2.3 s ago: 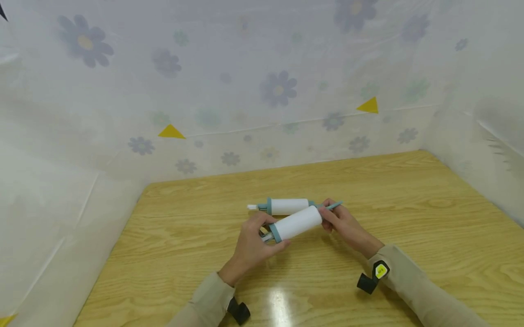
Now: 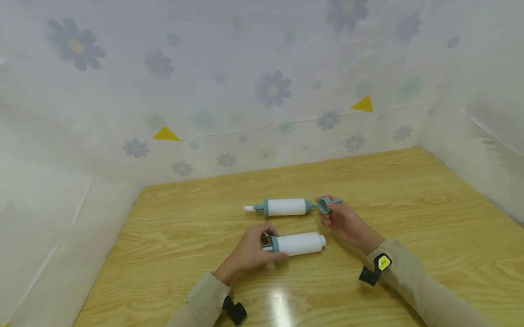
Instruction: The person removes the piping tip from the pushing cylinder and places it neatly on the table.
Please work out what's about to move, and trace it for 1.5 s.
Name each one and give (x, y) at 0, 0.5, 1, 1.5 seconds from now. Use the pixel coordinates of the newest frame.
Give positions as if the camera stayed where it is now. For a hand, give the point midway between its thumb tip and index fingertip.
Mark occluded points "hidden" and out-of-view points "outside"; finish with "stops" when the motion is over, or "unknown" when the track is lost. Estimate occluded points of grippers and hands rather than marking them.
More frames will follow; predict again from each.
left hand: (286, 248) (286, 245) (302, 230) (325, 212)

